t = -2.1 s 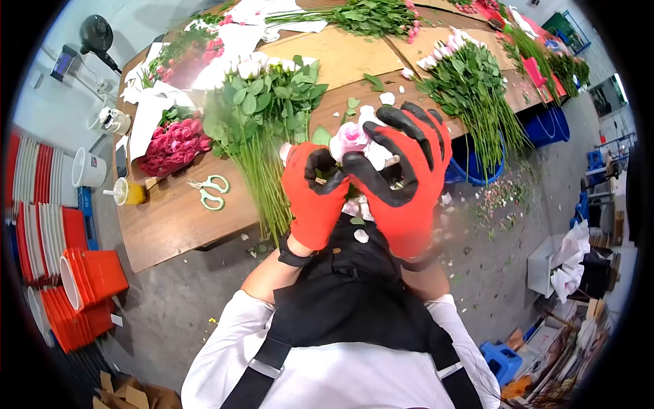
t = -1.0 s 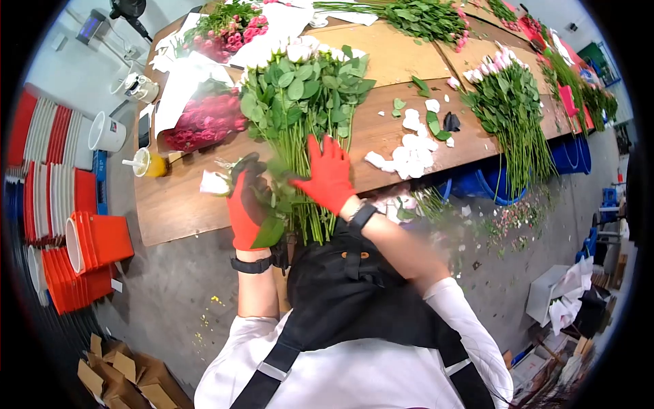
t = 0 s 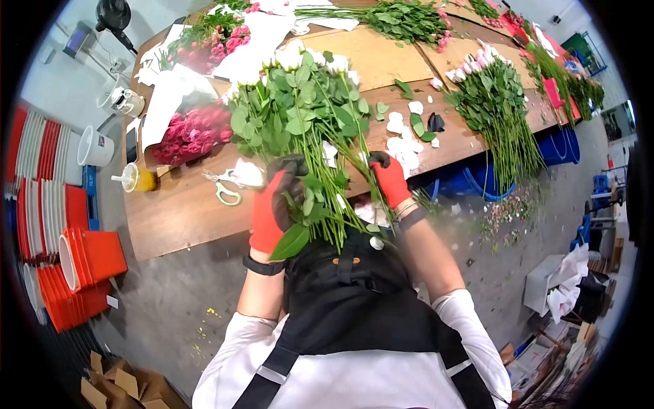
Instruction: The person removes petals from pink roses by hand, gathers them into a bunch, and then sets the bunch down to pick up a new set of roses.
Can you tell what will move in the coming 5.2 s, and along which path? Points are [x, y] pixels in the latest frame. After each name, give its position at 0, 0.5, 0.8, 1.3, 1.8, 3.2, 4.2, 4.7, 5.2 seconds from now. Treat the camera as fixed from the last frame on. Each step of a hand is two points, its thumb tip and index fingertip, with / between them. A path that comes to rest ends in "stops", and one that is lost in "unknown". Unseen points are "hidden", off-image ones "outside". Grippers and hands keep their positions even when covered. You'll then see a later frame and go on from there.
bunch of pale pink roses: [286, 189] [308, 181] [312, 164] [340, 156] [377, 188] [378, 184] [376, 178] [390, 187] [387, 183]
left hand: [288, 169]/[297, 161] [311, 157]/[323, 153] [324, 146]/[328, 130] [353, 174]/[358, 147] [380, 205]/[381, 181] [388, 190]/[386, 175] [390, 187]/[384, 166] [397, 198]/[382, 170] [396, 197]/[383, 174]
right hand: [370, 163]/[370, 158] [376, 153]/[383, 146] [400, 173]/[402, 155] [403, 219]/[413, 190] [419, 187]/[436, 175] [440, 210]/[457, 179] [463, 192]/[465, 163] [444, 199]/[466, 172] [443, 193]/[458, 176]

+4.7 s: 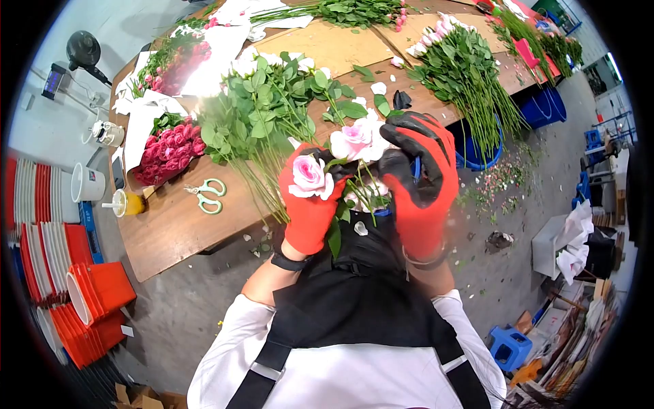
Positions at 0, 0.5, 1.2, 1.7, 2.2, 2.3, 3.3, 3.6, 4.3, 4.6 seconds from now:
bunch of pale pink roses: [335, 166] [333, 163] [278, 174] [265, 139] [273, 136] [283, 139] [326, 155] [324, 154] [322, 148] [318, 148]
left hand: [344, 175]/[324, 151] [343, 175]/[328, 155] [280, 175]/[278, 151] [259, 123]/[266, 102] [285, 134]/[284, 113] [294, 141]/[295, 119] [334, 180]/[343, 156] [339, 177]/[341, 158] [337, 161]/[304, 135] [336, 173]/[328, 143]
right hand: [380, 166]/[394, 132] [378, 159]/[391, 140] [356, 149]/[365, 138] [380, 172]/[382, 158] [369, 194]/[373, 175] [378, 177]/[386, 154] [390, 147]/[404, 121] [355, 145]/[374, 124] [351, 145]/[373, 116] [372, 135]/[383, 119]

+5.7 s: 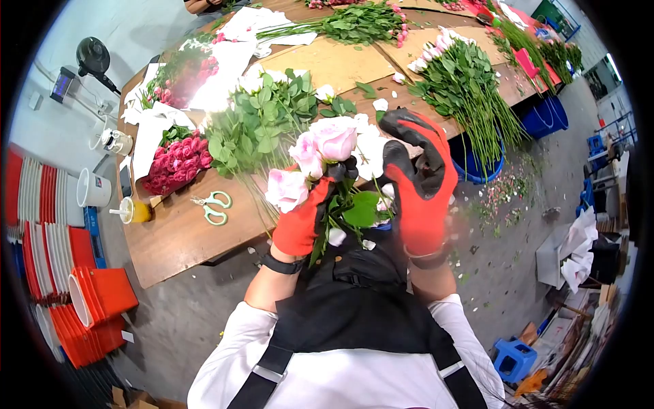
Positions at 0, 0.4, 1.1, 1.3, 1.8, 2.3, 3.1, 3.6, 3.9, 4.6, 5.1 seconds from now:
bunch of pale pink roses: [325, 169] [327, 169] [324, 168] [323, 167] [324, 172] [329, 168] [286, 195] [303, 188] [319, 172] [339, 151] [338, 162]
left hand: [329, 177]/[322, 158] [333, 189]/[333, 163] [334, 193]/[334, 168] [335, 183]/[343, 166] [337, 194]/[345, 167] [337, 183]/[337, 161] [263, 176]/[273, 163] [277, 162]/[279, 140] [305, 146]/[302, 115] [348, 181]/[348, 163] [342, 189]/[346, 172]
right hand: [381, 163]/[395, 129] [362, 152]/[372, 133] [355, 160]/[371, 144] [395, 163]/[399, 140] [357, 154]/[365, 137] [375, 158]/[392, 131] [355, 161]/[364, 142] [392, 151]/[391, 154] [382, 181]/[386, 169] [365, 193]/[371, 169] [364, 199]/[367, 173]

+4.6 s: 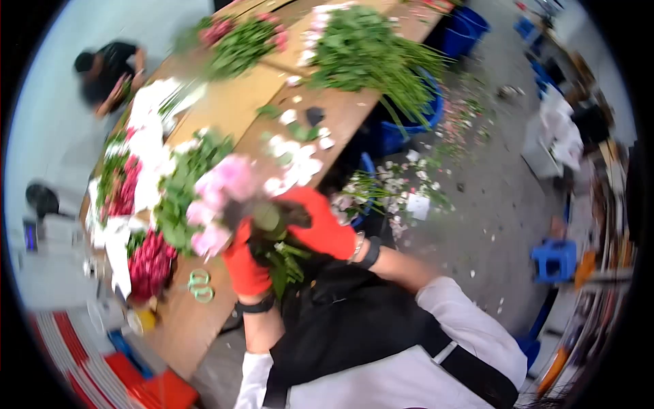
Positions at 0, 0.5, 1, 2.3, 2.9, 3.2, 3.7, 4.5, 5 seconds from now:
bunch of pale pink roses: [240, 204] [247, 213] [248, 218] [253, 214] [253, 215] [260, 216] [257, 214] [250, 220] [251, 220]
left hand: [262, 227]/[254, 210] [263, 236]/[257, 219] [262, 229]/[257, 213] [262, 228]/[245, 212] [278, 237]/[256, 221] [281, 231]/[249, 220] [273, 225]/[244, 219] [266, 238]/[256, 215] [260, 234]/[249, 209]
right hand: [286, 227]/[278, 203] [287, 233]/[275, 211] [261, 212]/[264, 188] [286, 177]/[283, 155] [280, 193]/[283, 171] [269, 199]/[263, 166] [272, 231]/[264, 220] [247, 210]/[244, 189] [247, 200]/[245, 185]

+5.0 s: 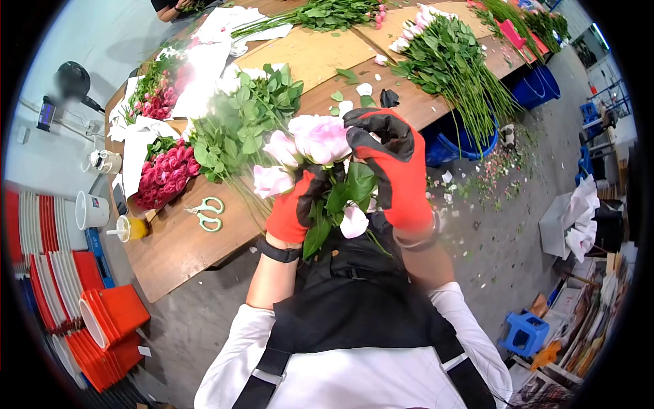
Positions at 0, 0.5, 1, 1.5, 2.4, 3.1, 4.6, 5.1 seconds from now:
bunch of pale pink roses: [320, 166] [309, 167] [311, 164] [399, 101] [485, 61] stops
single pale pink rose: hidden hidden hidden hidden hidden [312, 110] [287, 144] [264, 151]
left hand: [324, 183]/[327, 154] [291, 173]/[305, 157] [282, 155]/[273, 133] [299, 138]/[314, 125] [285, 192]/[297, 175] [277, 194]/[285, 177] [296, 169]/[280, 155] [273, 167]/[265, 156]
right hand: [352, 141]/[356, 126] [388, 133]/[384, 119] [361, 211]/[372, 172] [431, 185]/[438, 164] [346, 163]/[357, 143] [354, 165]/[360, 152] [341, 208]/[341, 182] [354, 203]/[362, 155]

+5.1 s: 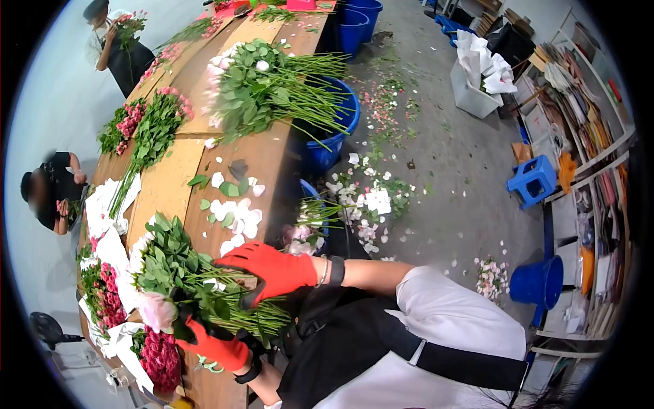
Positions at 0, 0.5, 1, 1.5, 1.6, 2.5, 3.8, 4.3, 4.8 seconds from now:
single pale pink rose: [174, 312] [225, 286] [225, 273] [226, 269] [226, 269] [228, 268] [218, 278] [219, 277] [201, 338]
left hand: [186, 318]/[179, 313] [245, 296]/[221, 287] [240, 290]/[221, 280] [243, 290]/[225, 280] [244, 291]/[227, 282] [241, 287]/[223, 279] [231, 288]/[213, 291] [233, 289]/[216, 294] [194, 339]/[191, 331]
right hand: [249, 296]/[219, 264] [240, 302]/[221, 262] [249, 276]/[236, 252] [236, 274]/[221, 260] [230, 280]/[217, 264] [233, 271]/[215, 256] [232, 257]/[222, 237] [227, 287]/[219, 273] [243, 265]/[231, 249]

